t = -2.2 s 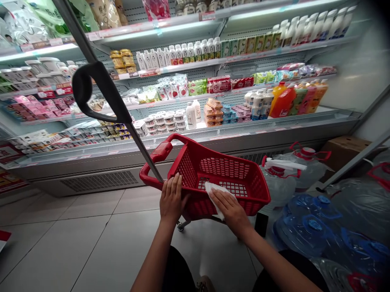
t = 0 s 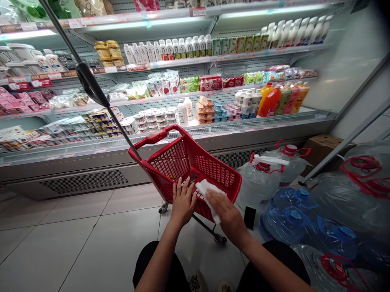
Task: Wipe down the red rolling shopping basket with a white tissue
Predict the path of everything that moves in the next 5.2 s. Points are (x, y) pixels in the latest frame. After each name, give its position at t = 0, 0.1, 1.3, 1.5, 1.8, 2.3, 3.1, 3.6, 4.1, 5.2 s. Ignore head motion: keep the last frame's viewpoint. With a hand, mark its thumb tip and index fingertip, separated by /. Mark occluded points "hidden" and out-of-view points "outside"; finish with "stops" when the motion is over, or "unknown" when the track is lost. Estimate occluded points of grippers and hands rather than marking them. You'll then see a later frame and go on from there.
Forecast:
red rolling shopping basket: (190, 174) (191, 174) (190, 175) (190, 175) (188, 176) (184, 177) (184, 177) (184, 178) (182, 177) (184, 183)
white tissue: (208, 194) (203, 201) (226, 202) (233, 194) (230, 198) (229, 190) (222, 209) (224, 211) (233, 186) (216, 222)
left hand: (192, 195)/(194, 183) (193, 195)/(196, 183) (198, 197)/(193, 185) (198, 198)/(194, 186) (196, 200)/(192, 187) (188, 202)/(187, 191) (189, 203)/(188, 192) (188, 204)/(189, 194) (217, 216)/(216, 199) (207, 225)/(201, 201)
right hand: (220, 210)/(208, 196) (215, 213)/(202, 203) (240, 220)/(221, 211) (250, 213)/(229, 200) (240, 213)/(226, 203) (235, 205)/(223, 195) (238, 223)/(217, 217) (233, 227)/(219, 219) (235, 201)/(225, 191) (213, 232)/(211, 235)

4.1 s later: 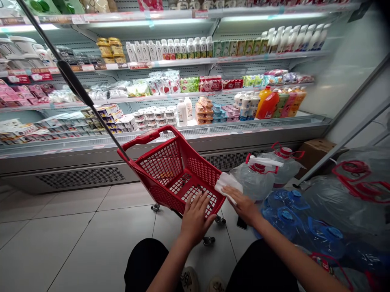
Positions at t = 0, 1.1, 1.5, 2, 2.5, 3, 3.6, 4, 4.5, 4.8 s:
red rolling shopping basket: (179, 174) (180, 180) (179, 180) (187, 182) (195, 172) (197, 175) (199, 171) stops
white tissue: (227, 185) (209, 218) (206, 219) (206, 230) (212, 210) (218, 195) (213, 199) (237, 161) (224, 180) (223, 189)
left hand: (211, 213)/(210, 196) (201, 221)/(196, 198) (191, 215)/(195, 196) (184, 226)/(196, 205) (193, 201)/(193, 189) (193, 202)/(192, 190) (193, 191)/(195, 180) (191, 189)/(195, 181) (203, 200)/(204, 194) (202, 199)/(203, 195)
right hand: (229, 200)/(220, 190) (206, 228)/(204, 231) (204, 228)/(203, 232) (205, 237)/(201, 239) (219, 220)/(208, 211) (228, 197)/(218, 196) (222, 207)/(211, 204) (239, 182)/(225, 167) (236, 192)/(217, 185) (227, 202)/(212, 201)

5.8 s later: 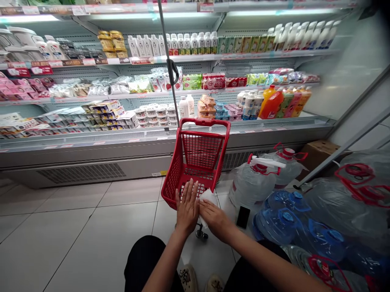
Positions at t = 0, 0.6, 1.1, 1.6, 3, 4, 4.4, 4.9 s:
red rolling shopping basket: (195, 168) (194, 168) (194, 169) (192, 169) (185, 171) (189, 170) stops
white tissue: (208, 200) (210, 186) (214, 173) (209, 189) (209, 166) (229, 155) (208, 176) (221, 162)
left hand: (195, 198)/(196, 183) (201, 207)/(200, 190) (197, 206)/(198, 189) (217, 212)/(211, 191) (183, 202)/(179, 185) (193, 194)/(192, 176) (194, 195)/(194, 177) (198, 195)/(197, 177)
right hand: (205, 214)/(192, 206) (220, 196)/(205, 190) (223, 178)/(210, 173) (209, 204)/(199, 200) (215, 172)/(204, 166) (237, 163)/(225, 155) (209, 185)/(197, 177) (227, 173)/(215, 162)

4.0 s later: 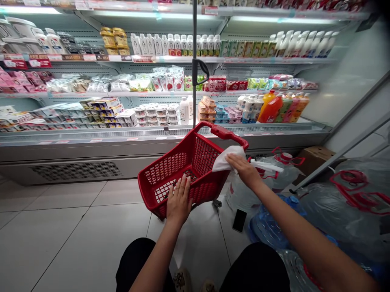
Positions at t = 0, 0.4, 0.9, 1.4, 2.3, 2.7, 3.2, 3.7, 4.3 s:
red rolling shopping basket: (188, 172) (188, 172) (188, 172) (190, 173) (192, 171) (195, 174) (196, 177) (197, 181) (194, 176)
white tissue: (228, 158) (206, 178) (220, 164) (224, 161) (211, 177) (220, 167) (216, 185) (221, 168) (220, 205)
left hand: (190, 197)/(190, 178) (191, 198)/(193, 179) (196, 197)/(196, 179) (196, 199)/(195, 180) (204, 208)/(203, 185) (197, 219)/(192, 189) (211, 220)/(203, 196) (195, 229)/(195, 197) (204, 218)/(200, 193)
right hand: (236, 167)/(224, 157) (208, 188)/(196, 179) (226, 175)/(214, 164) (233, 168)/(222, 159) (209, 187)/(199, 178) (227, 175)/(215, 163) (225, 205)/(207, 193) (227, 177)/(214, 170) (228, 230)/(210, 212)

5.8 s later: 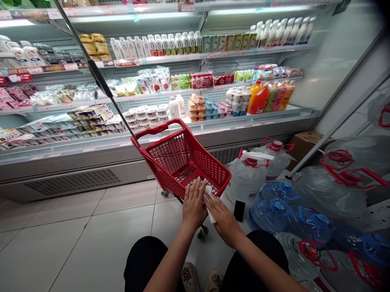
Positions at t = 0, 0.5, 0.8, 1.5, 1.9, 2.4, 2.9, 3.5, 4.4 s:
red rolling shopping basket: (185, 165) (184, 165) (183, 168) (176, 168) (179, 166) (181, 165) stops
white tissue: (209, 199) (228, 171) (229, 168) (219, 172) (209, 175) (215, 167) (208, 168) (157, 168) (165, 173)
left hand: (205, 199)/(206, 181) (199, 194)/(197, 178) (206, 195)/(204, 178) (200, 193)/(200, 177) (208, 192)/(206, 174) (187, 181)/(183, 167) (173, 181)/(171, 167) (164, 180)/(164, 166) (164, 183)/(161, 165)
right hand: (216, 214)/(204, 198) (233, 182)/(227, 170) (232, 179)/(226, 170) (228, 184)/(221, 173) (211, 192)/(208, 176) (216, 181)/(212, 167) (213, 181)/(208, 168) (158, 181)/(147, 172) (168, 188)/(158, 172)

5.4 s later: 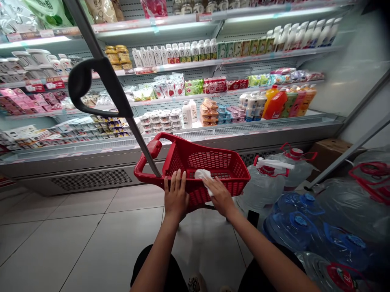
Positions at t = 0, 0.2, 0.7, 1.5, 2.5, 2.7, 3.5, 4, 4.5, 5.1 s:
red rolling shopping basket: (198, 173) (197, 171) (198, 171) (192, 172) (197, 178) (198, 179) (204, 185) (209, 180) (207, 184) (201, 180)
white tissue: (204, 178) (231, 175) (203, 176) (215, 184) (224, 204) (229, 204) (236, 217) (217, 211) (227, 205) (211, 211)
left hand: (185, 192)/(186, 173) (186, 190)/(186, 172) (183, 189)/(185, 173) (194, 198)/(197, 176) (208, 200)/(201, 184) (215, 201)/(205, 184) (196, 204)/(187, 187) (215, 221)/(215, 202) (198, 214)/(192, 196) (210, 220)/(203, 200)
right hand: (214, 194)/(201, 178) (240, 191)/(229, 176) (211, 192)/(200, 175) (220, 198)/(211, 183) (236, 228)/(222, 210) (239, 220)/(227, 203) (257, 231)/(237, 219) (227, 234)/(212, 221) (241, 211)/(226, 207) (226, 219)/(211, 217)

